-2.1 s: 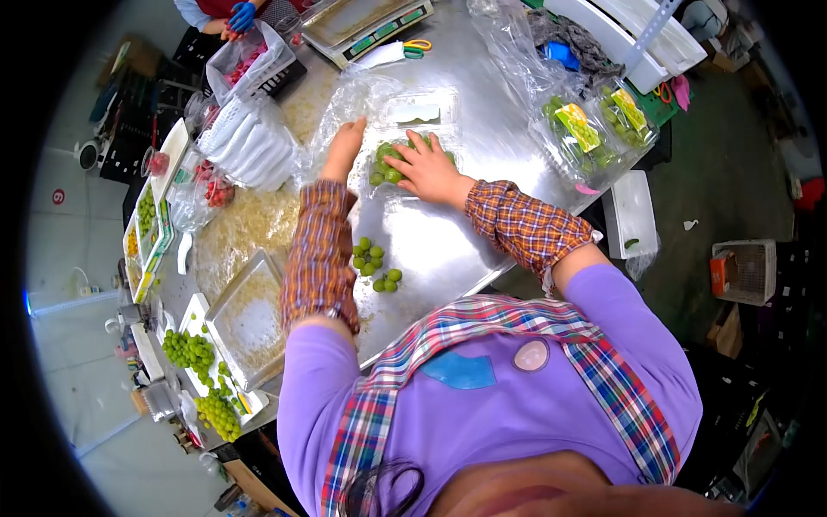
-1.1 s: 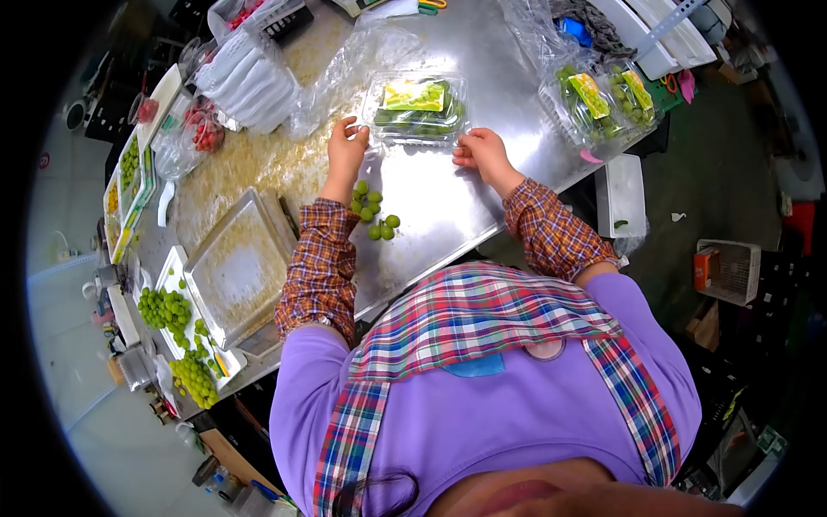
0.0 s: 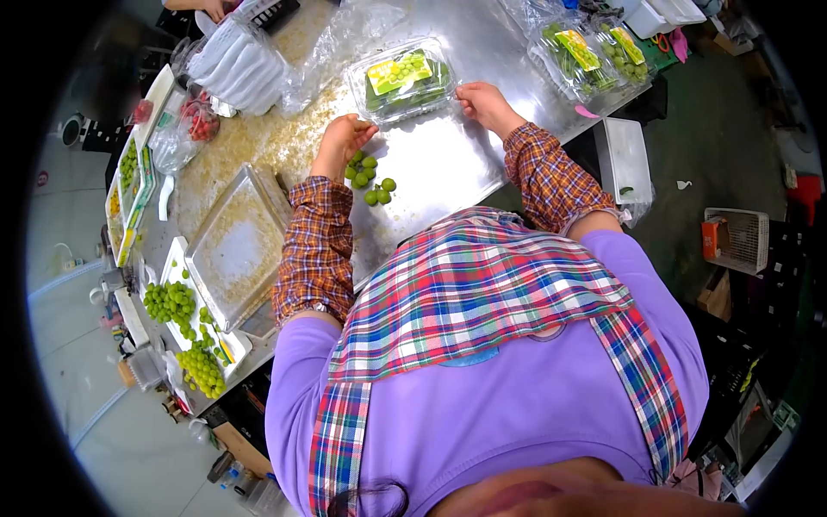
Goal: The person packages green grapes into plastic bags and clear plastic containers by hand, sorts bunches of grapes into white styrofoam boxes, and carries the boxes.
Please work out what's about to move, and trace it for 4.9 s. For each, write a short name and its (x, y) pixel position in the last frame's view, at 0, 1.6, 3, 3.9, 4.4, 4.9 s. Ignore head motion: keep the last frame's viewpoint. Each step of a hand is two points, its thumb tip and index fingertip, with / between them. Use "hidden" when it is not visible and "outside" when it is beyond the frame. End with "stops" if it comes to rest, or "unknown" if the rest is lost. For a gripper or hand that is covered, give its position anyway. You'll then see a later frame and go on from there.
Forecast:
clear clamshell container of green grapes: (403, 81) (456, 102) (526, 54) stops
left hand: (365, 121)/(362, 118) (398, 97)/(401, 121) (469, 207)/(472, 202) (442, 333)/(445, 327) (399, 372)/(402, 368) (364, 394)/(368, 391)
right hand: (455, 90)/(455, 93) (481, 147)/(492, 156) (494, 216)/(490, 213) (591, 513)/outside (368, 491)/(350, 491) outside

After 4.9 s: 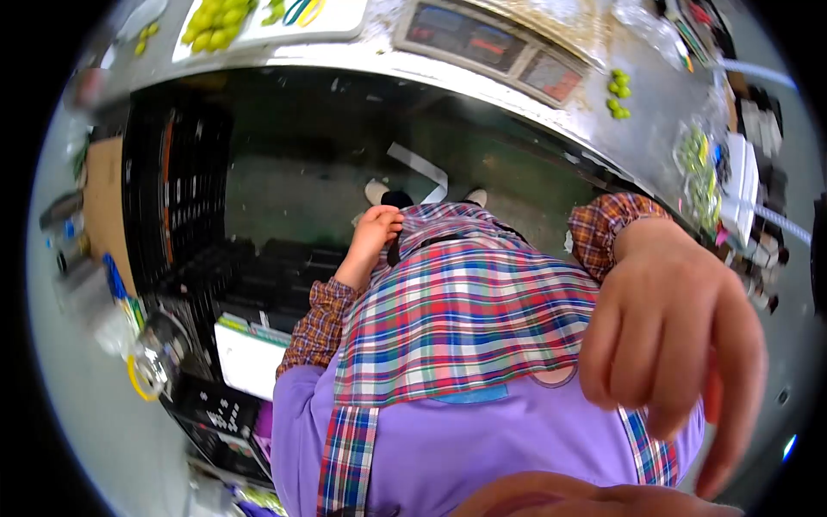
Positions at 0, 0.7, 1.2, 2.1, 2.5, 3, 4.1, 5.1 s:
small green grape cluster: (619, 85) (619, 85) (619, 85) (637, 113) (641, 112) (636, 117) (685, 115) (630, 129)
tiny green grape cluster: (618, 109) (618, 109) (618, 109) (618, 109) hidden hidden (606, 128) (610, 131)
left hand: (391, 211)/(396, 211) (510, 174)/(509, 172) (644, 138)/(663, 102) (641, 126)/(638, 95) (651, 120)/(639, 94) (646, 103)/(636, 100) (686, 109)/(690, 107) (639, 131)/(624, 110)
right hand: (727, 420)/(700, 471) (744, 447)/(728, 462) (705, 345)/(701, 331) (673, 263)/(670, 254) (659, 147)/(647, 140) (645, 123)/(636, 120) (631, 122)/(633, 117) (650, 133)/(633, 129)

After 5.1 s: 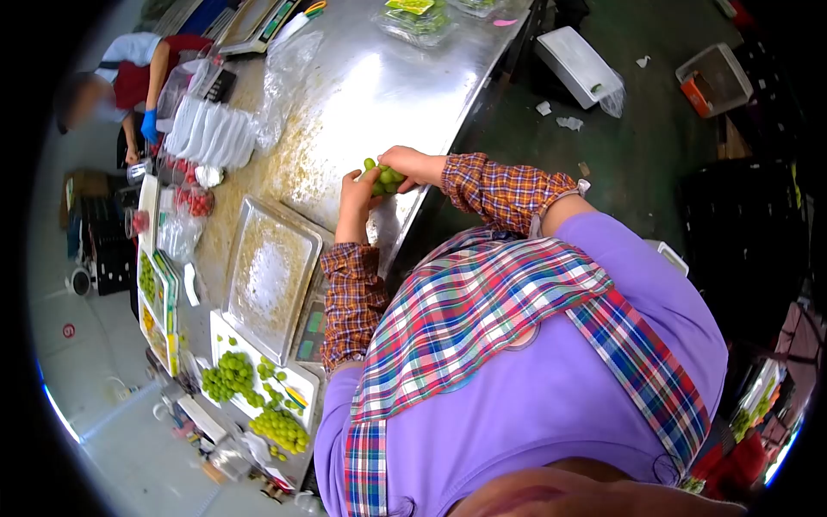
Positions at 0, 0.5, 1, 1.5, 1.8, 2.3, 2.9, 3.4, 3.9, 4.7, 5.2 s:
small green grape cluster: (379, 177) (429, 146) (389, 152) (378, 288) (353, 377) (313, 461) (326, 478) (297, 501) (303, 492) stops
tiny green grape cluster: (390, 182) (432, 159) (354, 177) (373, 311) (349, 394) (305, 472) (317, 493) hidden hidden hidden hidden
few loose yellow-green grapes: (277, 452) (277, 452) (277, 452) (277, 452) (277, 452) (277, 452) (277, 452) (277, 452) (264, 449) (279, 489) (292, 512)
left hand: (377, 170)/(362, 172) (407, 142)/(414, 137) (378, 147)/(371, 148) (365, 300)/(352, 283) (339, 391)/(329, 380) (298, 472)/(298, 468) (310, 494)/(311, 489) (291, 506)/(291, 511) (314, 514)/(313, 513) (316, 504)/(315, 498) (344, 509)/(344, 504)
right hand: (375, 157)/(379, 167) (441, 122)/(415, 140) (369, 138)/(365, 160) (377, 261)/(363, 267) (379, 251)/(377, 261) (348, 311)/(351, 312) (267, 442)/(267, 441) (273, 471)/(271, 470) (273, 457)/(256, 444) (282, 493)/(279, 488) (298, 509)/(294, 512)

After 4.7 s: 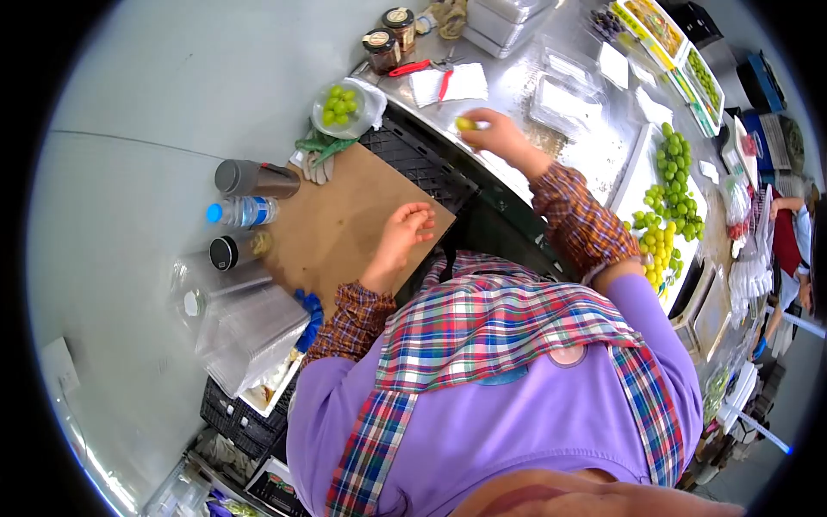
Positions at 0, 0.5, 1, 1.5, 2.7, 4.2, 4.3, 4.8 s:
few loose yellow-green grapes: (465, 125) (336, 93) hidden hidden hidden hidden hidden hidden
blue and yellow scissors: (657, 290) (657, 290) (657, 290) (657, 290) (648, 271) (688, 259) stops
left hand: (422, 212)/(428, 208) (393, 264)/(398, 259) (441, 233)/(444, 230) (572, 292)/(570, 294) (599, 248)/(597, 244) (648, 240)/(633, 237) (647, 238)/(632, 235) (645, 234)/(630, 230)
right hand: (461, 135)/(462, 122) (350, 117)/(339, 101) (442, 154)/(435, 150) (583, 306)/(585, 299) (658, 269)/(669, 262) (651, 263)/(644, 255) (655, 265)/(647, 257) (648, 264)/(645, 250)

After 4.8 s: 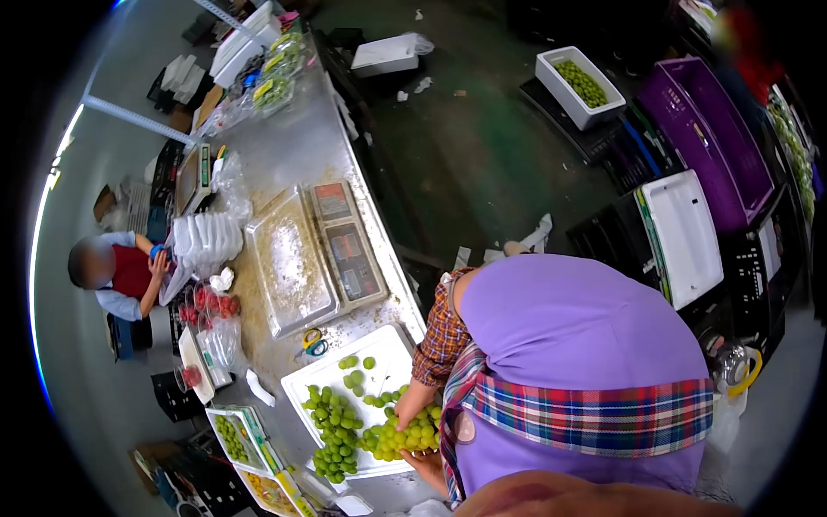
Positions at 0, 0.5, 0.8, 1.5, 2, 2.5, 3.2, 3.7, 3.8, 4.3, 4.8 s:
white styrofoam box: (385, 54) (385, 54) (385, 54) (385, 54) (385, 54) (385, 54) (395, 41) (388, 27) (387, 24) (389, 22) (390, 14)
crumpled clear plastic bag: (423, 45) (423, 45) (423, 45) (423, 45) (423, 45) (423, 45) (400, 46) (384, 47) (381, 45) (381, 54) (378, 69)
left hand: (400, 453)/(407, 440) (350, 414)/(340, 414) (440, 116)/(441, 119) (402, 36)/(406, 38) (369, 23)/(372, 27) (390, 47)/(389, 54) (405, 52)/(400, 58) (371, 37)/(370, 40) (368, 32)/(365, 35) (368, 37)/(368, 40) (368, 28)/(368, 29)
right hand: (409, 438)/(399, 431) (427, 314)/(417, 318) outside outside (416, 10)/(421, 12) (420, 35)/(430, 31) (388, 31)/(389, 32) (385, 14)/(381, 16) (383, 10)/(381, 12) (377, 6)/(383, 6) (383, 1)/(388, 3)

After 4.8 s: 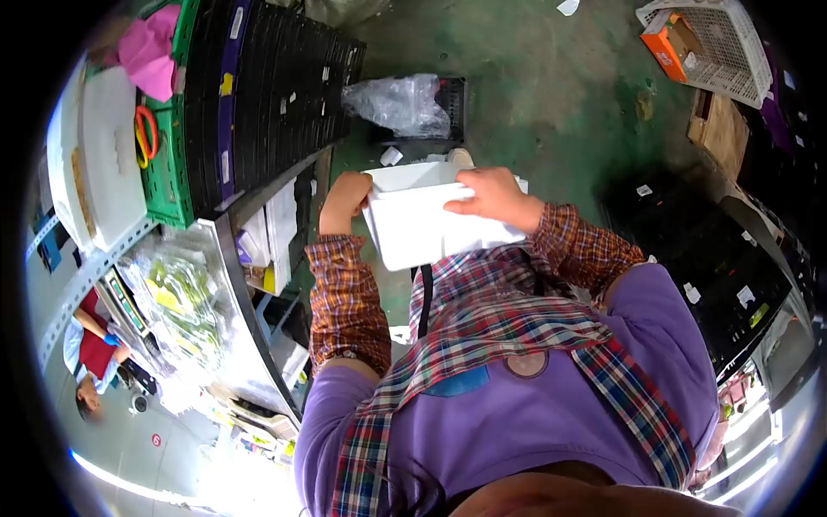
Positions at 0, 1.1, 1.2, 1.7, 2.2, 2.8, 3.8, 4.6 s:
white styrofoam box: (439, 213) (408, 442) (413, 447) (387, 467) (373, 476) (343, 472) (308, 453) (306, 471)
left hand: (373, 185)/(370, 197) (428, 449)/(424, 441) (437, 451)/(431, 444) (412, 479)/(409, 477) (392, 490)/(390, 489) (353, 486)/(349, 482) (317, 468)/(313, 464) (298, 464)/(300, 455)
right hand: (450, 207)/(466, 190) (437, 459)/(423, 459) (435, 462)/(422, 463) (335, 477)/(332, 477) (317, 471)/(317, 468) (299, 465)/(298, 460) (296, 462)/(295, 452) (296, 459)/(294, 453)

